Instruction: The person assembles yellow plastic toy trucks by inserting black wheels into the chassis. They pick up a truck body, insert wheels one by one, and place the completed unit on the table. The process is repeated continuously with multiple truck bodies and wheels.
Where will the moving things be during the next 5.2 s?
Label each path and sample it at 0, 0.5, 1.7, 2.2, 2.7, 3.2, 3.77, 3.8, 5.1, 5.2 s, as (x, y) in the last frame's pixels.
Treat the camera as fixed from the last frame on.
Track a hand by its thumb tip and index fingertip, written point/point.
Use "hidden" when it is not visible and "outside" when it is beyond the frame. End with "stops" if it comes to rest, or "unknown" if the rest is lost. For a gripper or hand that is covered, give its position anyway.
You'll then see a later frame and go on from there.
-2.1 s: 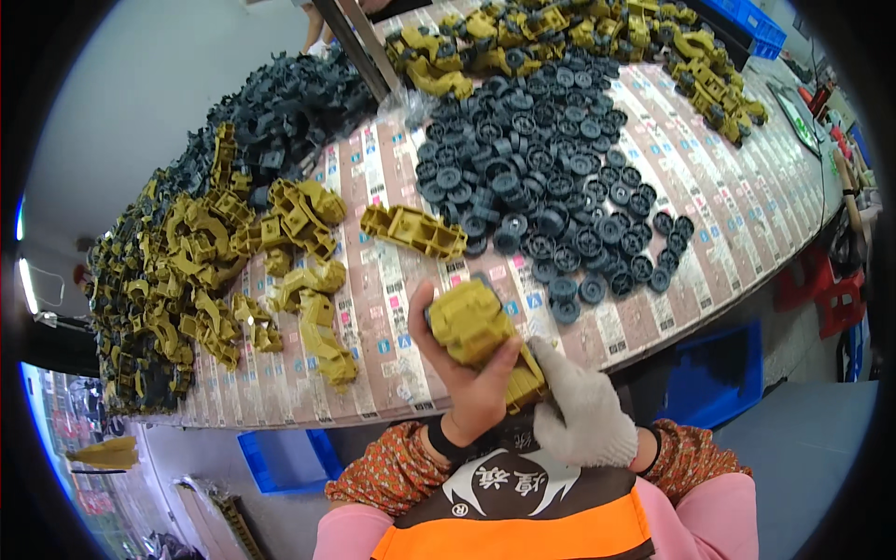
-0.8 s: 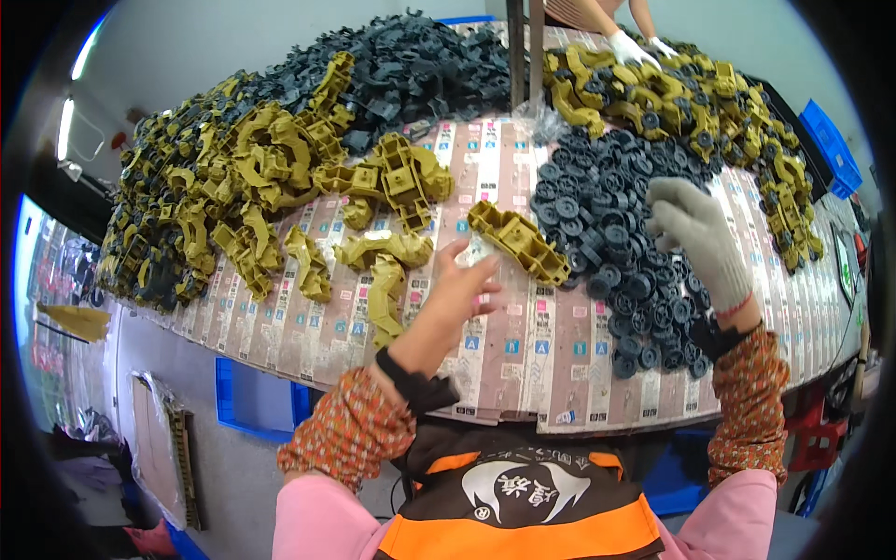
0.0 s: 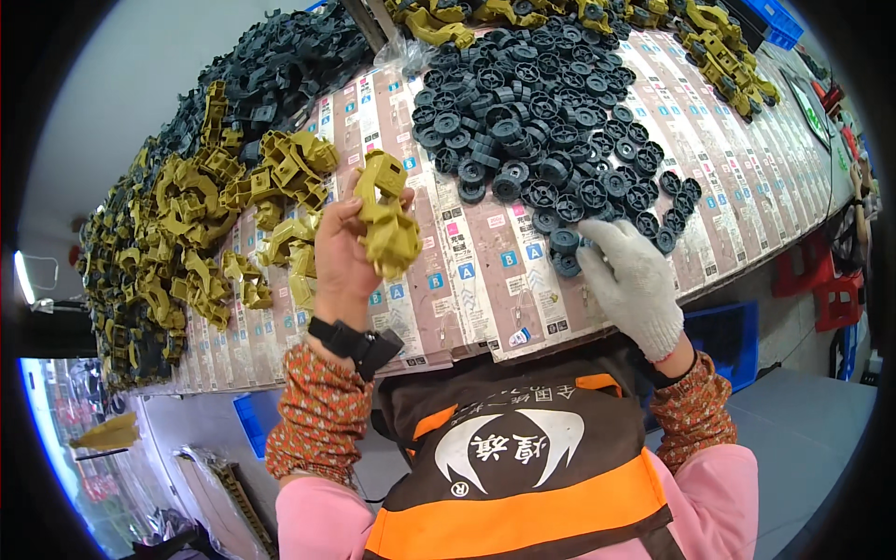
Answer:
yellow toy truck body: (385, 214) (425, 296) (500, 327) (466, 313) (456, 294) (455, 294) (499, 303) (505, 311) (484, 326) (488, 325)
black plastic wheel: (567, 263) (563, 262) hidden (480, 252) (452, 229) (453, 228) (534, 256) (533, 256) hidden hidden
black plastic wheel: hidden hidden (570, 263) (564, 260) (518, 313) (513, 320) hidden hidden hidden hidden
black plastic wheel: hidden hidden hidden hidden (562, 253) (562, 253) (562, 253) (562, 253) (538, 269) (527, 274)
left hand: (356, 189)/(386, 174) (411, 264)/(444, 240) (518, 320)/(488, 265) (462, 280)/(464, 268) (438, 263)/(463, 255) (458, 274)/(429, 244) (524, 302)/(492, 241) (529, 309)/(506, 244) (485, 294)/(477, 261) (496, 299)/(478, 258)
right hand: (590, 251)/(588, 232) (569, 240)/(569, 207) (540, 315)/(529, 266) (579, 272)/(569, 237) (528, 324)/(512, 291) (531, 347)/(516, 297) (561, 313)/(552, 259) (574, 293)/(572, 232) (539, 281)/(537, 260) (534, 287)/(529, 261)

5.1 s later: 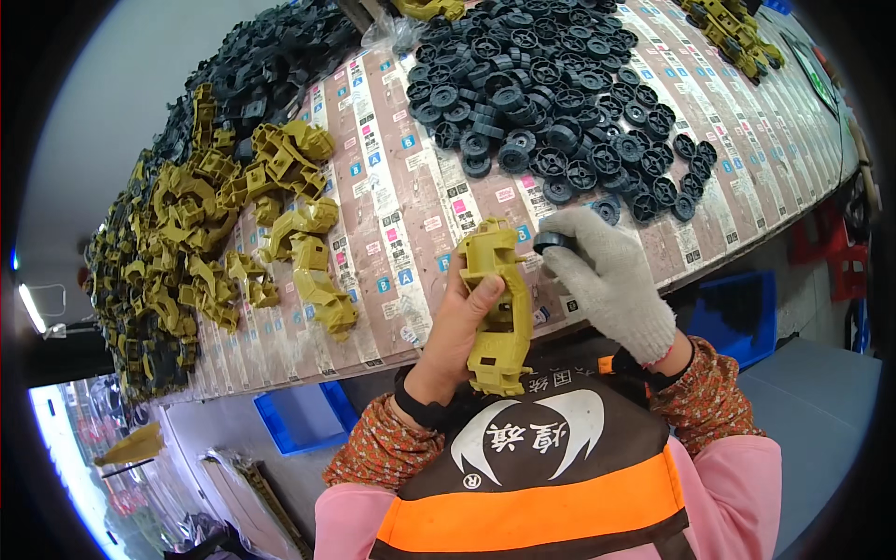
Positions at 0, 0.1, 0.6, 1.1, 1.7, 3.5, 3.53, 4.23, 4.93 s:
yellow toy truck body: (498, 308) (503, 307) (510, 305) (527, 305) (527, 308) (450, 227) (452, 216) hidden hidden
black plastic wheel: hidden hidden (480, 271) (499, 281) (506, 268) (405, 222) (405, 210) hidden hidden
black plastic wheel: (553, 244) (542, 250) (546, 256) (560, 280) (557, 272) (439, 180) (438, 166) hidden hidden
left hand: (498, 274)/(486, 239) (509, 279)/(487, 235) (525, 289)/(486, 233) (549, 317)/(507, 240) (556, 298)/(519, 230) (454, 221)/(381, 192) (449, 216)/(380, 184) (306, 258)/(289, 240) (279, 209)/(259, 177)
right hand: (554, 256)/(551, 234) (549, 263)/(542, 235) (551, 273)/(541, 238) (562, 294)/(552, 245) (609, 244)/(601, 219) (500, 312)/(506, 214) (504, 289)/(510, 199) outside (701, 217)/(712, 206)

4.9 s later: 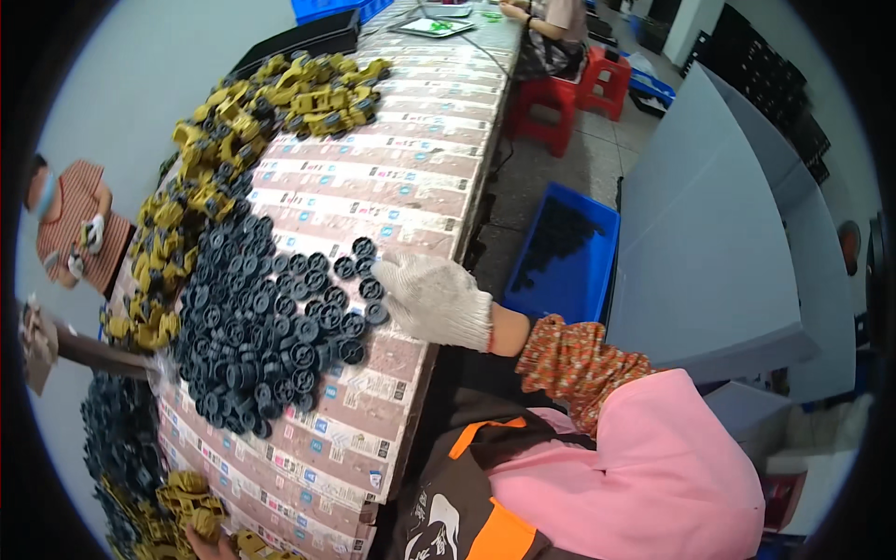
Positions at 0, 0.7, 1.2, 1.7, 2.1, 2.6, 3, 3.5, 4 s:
yellow toy truck body: hidden hidden hidden (324, 513) (361, 490) (356, 480) (357, 479) (357, 477) (331, 490)
black plastic wheel: hidden hidden hidden hidden (351, 423) (341, 434) (339, 432) (336, 430) (293, 454)
black plastic wheel: hidden hidden hidden hidden hidden hidden hidden (343, 362) (348, 399)
left hand: (216, 533)/(187, 521) (321, 389)/(268, 360) (343, 404)/(294, 374) (331, 505)/(283, 483) (312, 485)/(332, 455) (347, 461)/(315, 444) (369, 463)/(329, 446) (336, 454)/(326, 432) (298, 479)/(304, 461)
right hand: (390, 304)/(389, 286) (358, 322)/(344, 289) (355, 324)/(344, 310) (370, 332)/(367, 319) (360, 414)/(338, 409) (345, 425)/(326, 423) (373, 442)/(331, 429) (356, 369)/(335, 353) (361, 401)/(348, 391)

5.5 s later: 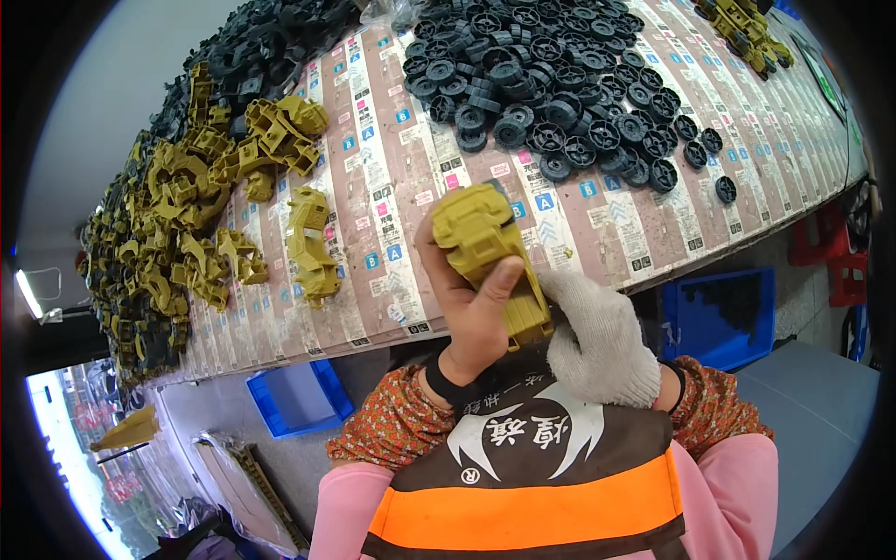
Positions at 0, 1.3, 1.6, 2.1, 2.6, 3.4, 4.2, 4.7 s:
yellow toy truck body: (493, 266) (495, 256) (505, 265) (515, 282) (526, 283) (570, 290) (495, 253) (480, 246)
black plastic wheel: (497, 192) hidden hidden hidden (501, 256) (546, 265) (472, 233) (424, 213)
black plastic wheel: hidden (663, 174) (653, 192) (559, 230) (563, 234) (611, 272) (503, 191) (480, 184)
black plastic wheel: hidden hidden hidden (673, 172) (673, 172) (673, 172) (614, 226) (548, 285)
left hand: (517, 263)/(444, 204) (494, 232)/(496, 210) (504, 237)/(505, 220) (532, 264)/(498, 213) (548, 278)/(501, 209) (585, 306)/(564, 224) (491, 214)/(483, 197) (472, 212)/(450, 189)
right hand: (563, 322)/(541, 281) (663, 186)/(667, 149) (656, 202)/(651, 165) (562, 243)/(557, 208) (568, 251)/(562, 208) (613, 290)/(600, 245) (618, 240)/(621, 223) (562, 307)/(551, 256)

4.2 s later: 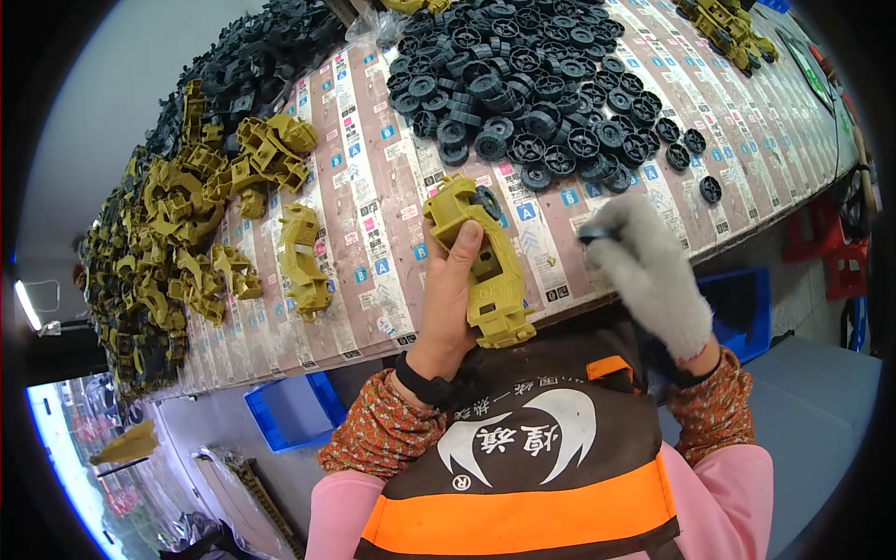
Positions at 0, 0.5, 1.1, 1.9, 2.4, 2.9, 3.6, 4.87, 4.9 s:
yellow toy truck body: (479, 263) (463, 257) (499, 227) hidden hidden hidden hidden hidden hidden
yellow toy truck body: (304, 260) (304, 260) (304, 260) (304, 260) (325, 244) (354, 268) (450, 290) (484, 294) (479, 293)
black plastic wheel: (455, 244) (408, 227) (456, 213) hidden hidden hidden hidden hidden hidden
black plastic wheel: (486, 203) (461, 197) hidden hidden hidden hidden hidden hidden hidden
black plastic wheel: (595, 232) (530, 293) hidden hidden hidden hidden hidden hidden hidden
black plastic wheel: hidden hidden hidden hidden hidden (614, 147) (563, 163) (493, 235) (488, 232)
left hand: (474, 226)/(467, 209) (454, 224)/(434, 203) (517, 227)/(441, 175) (298, 286)/(288, 265) (319, 241)/(284, 213) (325, 258)/(350, 206) (419, 245)/(449, 231) (494, 264)/(475, 229) (484, 257)/(467, 226)
right hand: (601, 246)/(604, 229) (545, 314)/(532, 264) (522, 322)/(528, 249) outside (561, 142)/(542, 116) (610, 150)/(617, 140) (568, 169)/(557, 136) (581, 184)/(574, 168) (588, 170)/(583, 154)

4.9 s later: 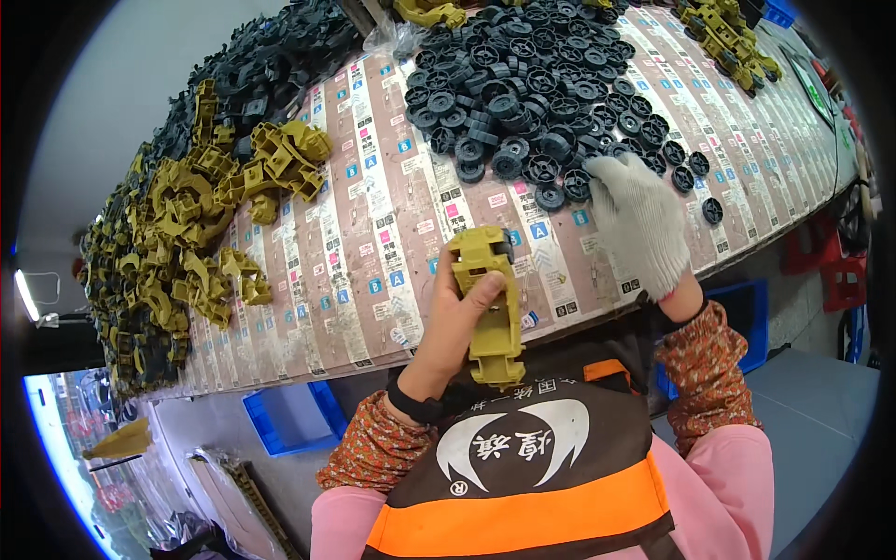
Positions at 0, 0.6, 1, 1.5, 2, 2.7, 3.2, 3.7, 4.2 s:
yellow toy truck body: (490, 307) (457, 298) (453, 289) (467, 294) (508, 322) (484, 281) (484, 301) (502, 307) (510, 309)
black plastic wheel: (501, 249) (446, 231) (438, 223) (468, 222) hidden hidden hidden (472, 273) (484, 284)
black plastic wheel: hidden (563, 226) (514, 303) hidden hidden hidden hidden hidden hidden
black plastic wheel: hidden hidden hidden hidden hidden (642, 199) (602, 206) (535, 262) (539, 265)
left hand: (498, 273)/(480, 242) (430, 258)/(449, 249) (428, 253)/(438, 239) (481, 286)/(427, 237) (530, 325)/(502, 231) (419, 237)/(463, 215) (480, 265)/(484, 248) (516, 289)/(481, 238) (532, 302)/(488, 241)
right hand: (598, 192)/(594, 177) (563, 237)/(562, 213) (524, 316)/(513, 286) (528, 343)/(512, 304) (549, 310)/(523, 248) (633, 196)/(649, 194) (605, 218)/(606, 203) (540, 279)/(537, 247) (548, 284)/(541, 245)

